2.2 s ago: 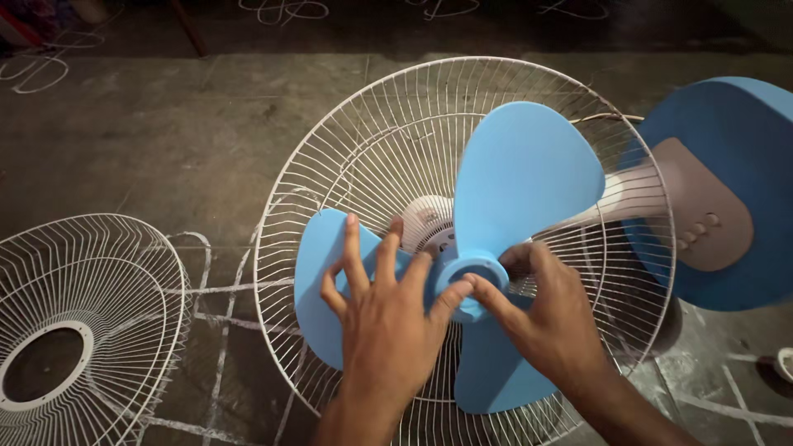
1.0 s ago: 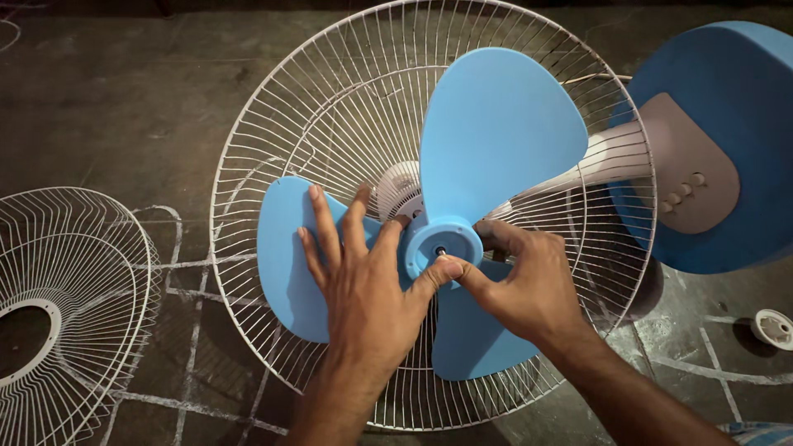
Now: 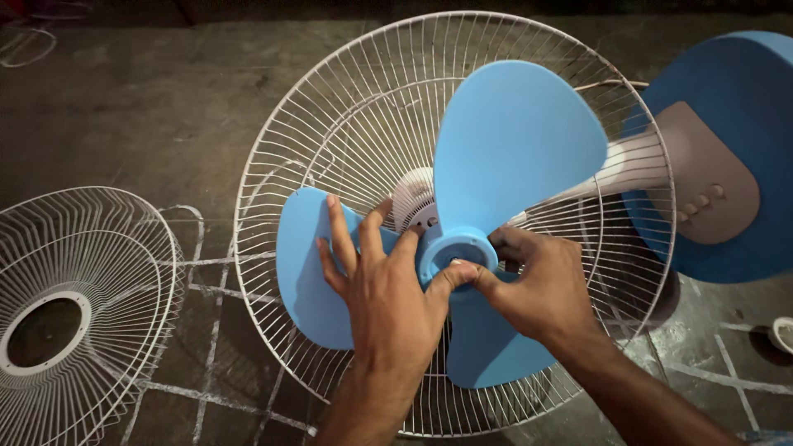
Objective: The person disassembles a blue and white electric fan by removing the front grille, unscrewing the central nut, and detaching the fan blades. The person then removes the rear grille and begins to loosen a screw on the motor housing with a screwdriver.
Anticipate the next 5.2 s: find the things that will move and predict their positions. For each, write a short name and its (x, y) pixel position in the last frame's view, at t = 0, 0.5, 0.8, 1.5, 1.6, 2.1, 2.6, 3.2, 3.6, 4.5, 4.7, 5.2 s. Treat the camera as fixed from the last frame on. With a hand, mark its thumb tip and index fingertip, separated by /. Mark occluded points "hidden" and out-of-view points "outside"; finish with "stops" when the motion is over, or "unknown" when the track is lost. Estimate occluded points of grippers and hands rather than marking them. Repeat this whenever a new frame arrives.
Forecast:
blue three-blade fan propeller: (457, 263) (462, 263) (464, 261) (465, 261) (466, 258) (476, 269) (476, 269) (474, 278) (474, 313) (415, 300) (403, 292) (395, 306)
fan body with blue base and rear grille: (420, 208) (420, 208) (420, 208) (427, 214) (428, 209) (431, 210) (437, 200) (497, 261) stops
left hand: (476, 271)/(415, 240) (476, 266)/(420, 233) (420, 313)/(374, 312) (465, 388)/(446, 300) (463, 387)/(447, 295) (442, 351)/(429, 308) (415, 352)/(415, 308) (294, 361)/(257, 364) (299, 352)/(306, 356) (212, 380)/(248, 360) (208, 385)/(241, 360) (187, 386)/(237, 360)
right hand: (457, 270)/(480, 243) (466, 271)/(490, 247) (454, 263)/(485, 243) (454, 267)/(484, 248) (453, 264)/(488, 252) (464, 279)/(489, 249) (468, 275)/(491, 250) (476, 287)/(496, 266) (475, 329)/(484, 287) (529, 341)/(553, 296) (553, 367)/(547, 350) (543, 367)/(529, 332)

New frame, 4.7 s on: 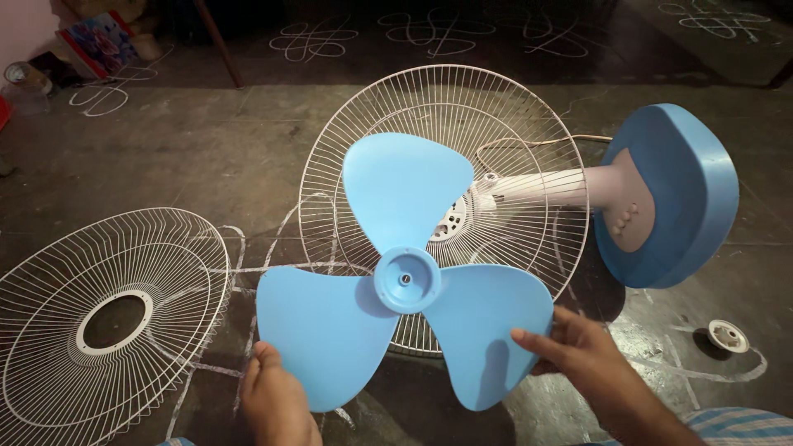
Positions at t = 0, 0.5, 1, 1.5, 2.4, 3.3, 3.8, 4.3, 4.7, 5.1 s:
blue three-blade fan propeller: (406, 279) (400, 287) (410, 293) (430, 295) (429, 351) (406, 309) (435, 298) (404, 289) (300, 264) (169, 253)
left hand: (261, 343)/(282, 333) (251, 336)/(280, 330) (268, 311)/(296, 314) (344, 326)/(341, 345) (419, 340)/(415, 320) (349, 300)/(355, 290) (255, 312)/(243, 296) (246, 320)/(242, 312) (107, 365)/(119, 351) outside
right hand: (515, 329)/(516, 326) (509, 332)/(503, 314) (541, 321)/(523, 310) (582, 289)/(559, 278) (587, 281)/(550, 276) (457, 363)/(435, 328) (484, 341)/(467, 312) (452, 327)/(434, 300) (359, 300)/(353, 267) (261, 286)/(265, 278)

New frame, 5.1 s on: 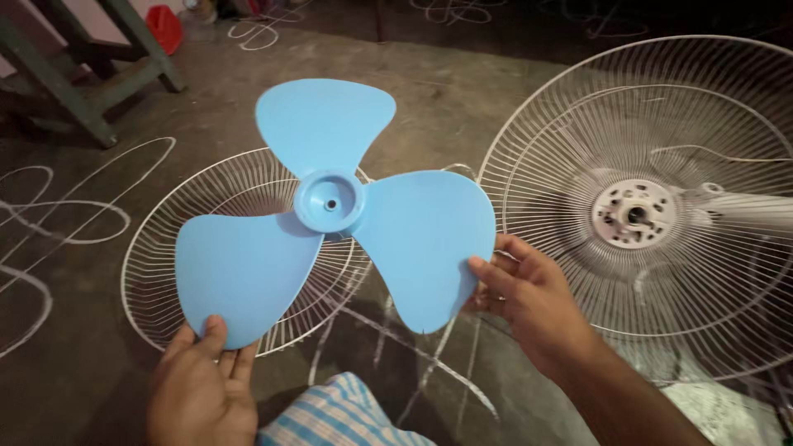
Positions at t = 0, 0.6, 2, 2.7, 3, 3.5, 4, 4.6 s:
blue three-blade fan propeller: (330, 203) (244, 235) (262, 256) stops
left hand: (215, 318)/(215, 304) (140, 363)/(144, 345) (200, 339)/(186, 331) (237, 295)/(135, 311) (353, 270)/(253, 256) (513, 267)/(442, 242) (538, 301)/(487, 272) (541, 296)/(485, 271)
right hand: (473, 257)/(467, 249) (352, 231)/(349, 219) (341, 263)/(375, 234) (522, 384)/(537, 342) (694, 391)/(719, 358) (767, 329)/(773, 324) (781, 321)/(786, 304) (779, 332)/(777, 311)

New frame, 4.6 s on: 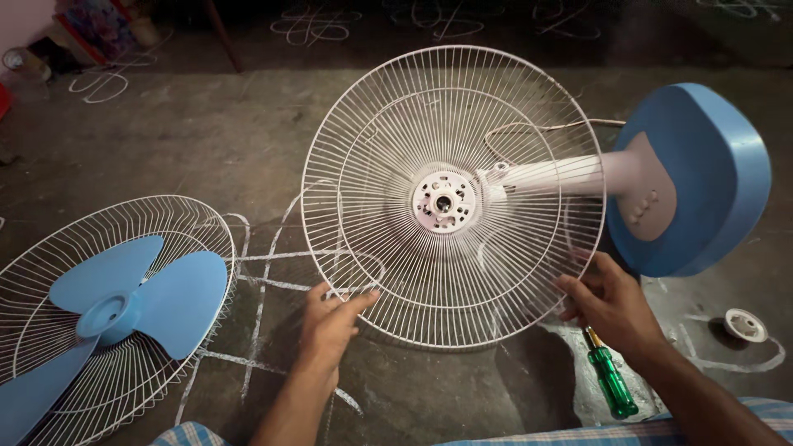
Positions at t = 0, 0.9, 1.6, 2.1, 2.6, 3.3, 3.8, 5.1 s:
fan body with blue base and rear grille: (444, 202) (444, 234) (448, 237) (442, 234) (450, 239) (447, 236) (448, 242) (439, 242)
green-handled screwdriver: (603, 365) (603, 365) (603, 365) (603, 365) (603, 365) (603, 365) (603, 365) (693, 362)
left hand: (374, 297)/(335, 283) (344, 300)/(293, 289) (324, 312)/(312, 300) (326, 308)/(313, 299) (323, 306)/(315, 297) (324, 304)/(316, 300) (320, 302)/(313, 291) (311, 288)/(300, 289)
right hand: (563, 281)/(566, 263) (571, 290)/(587, 268) (472, 295)/(497, 229) (444, 248)/(446, 235) (453, 264)/(458, 249) (663, 221)/(680, 212) (564, 173)/(556, 143) (682, 355)/(691, 354)

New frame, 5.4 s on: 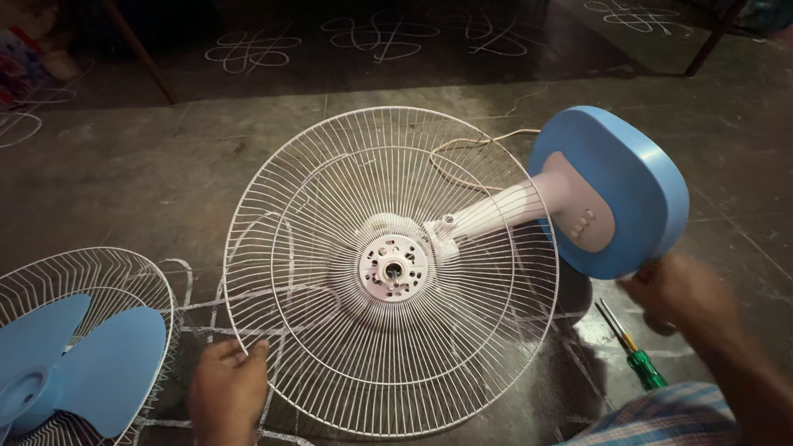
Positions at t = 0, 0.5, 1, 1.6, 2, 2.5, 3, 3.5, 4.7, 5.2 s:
fan body with blue base and rear grille: (393, 269) (399, 269) (405, 269) (358, 188) (345, 214) (350, 271) (349, 275) (344, 272) (348, 268) (356, 284)
left hand: (265, 346)/(235, 348) (254, 344)/(245, 334) (274, 356)/(269, 348) (199, 312)/(227, 290) (171, 302)/(241, 311) (278, 346)/(302, 350) (299, 338)/(239, 366) (355, 301)/(303, 250) (365, 308)/(313, 256) (380, 325)/(321, 274)
right hand: (622, 284)/(640, 293) (468, 131)/(462, 124) (468, 212)/(464, 198) (449, 173)/(462, 145) (420, 220)/(428, 177) (418, 269)/(422, 233) (427, 282)/(423, 240) (487, 278)/(484, 213) (471, 249)/(475, 223) (440, 291)/(421, 224)

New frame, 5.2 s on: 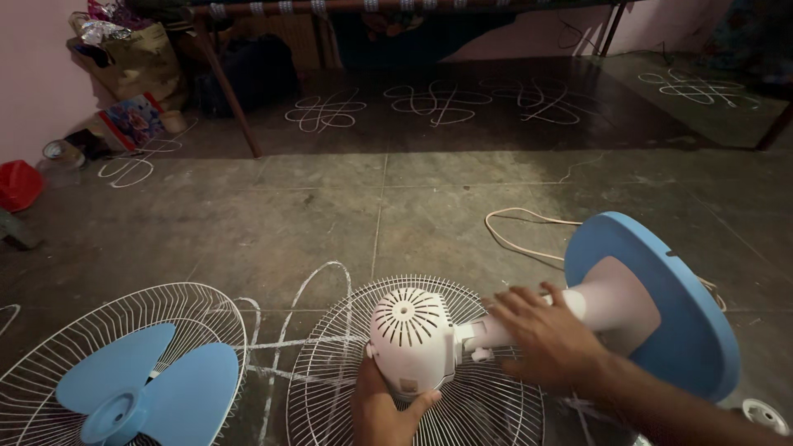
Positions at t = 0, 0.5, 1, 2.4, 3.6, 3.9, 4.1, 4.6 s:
left hand: (436, 397)/(382, 337) (436, 389)/(391, 342) (436, 387)/(388, 338) (427, 399)/(365, 340) (455, 394)/(441, 368) (493, 424)/(481, 401) (497, 433)/(485, 399) (495, 340)/(478, 305)
right hand: (500, 369)/(482, 298) (490, 344)/(474, 304) (517, 375)/(493, 296) (676, 441)/(681, 439) (497, 413)/(472, 329) (545, 410)/(529, 374) outside/(665, 444) outside/(627, 440)

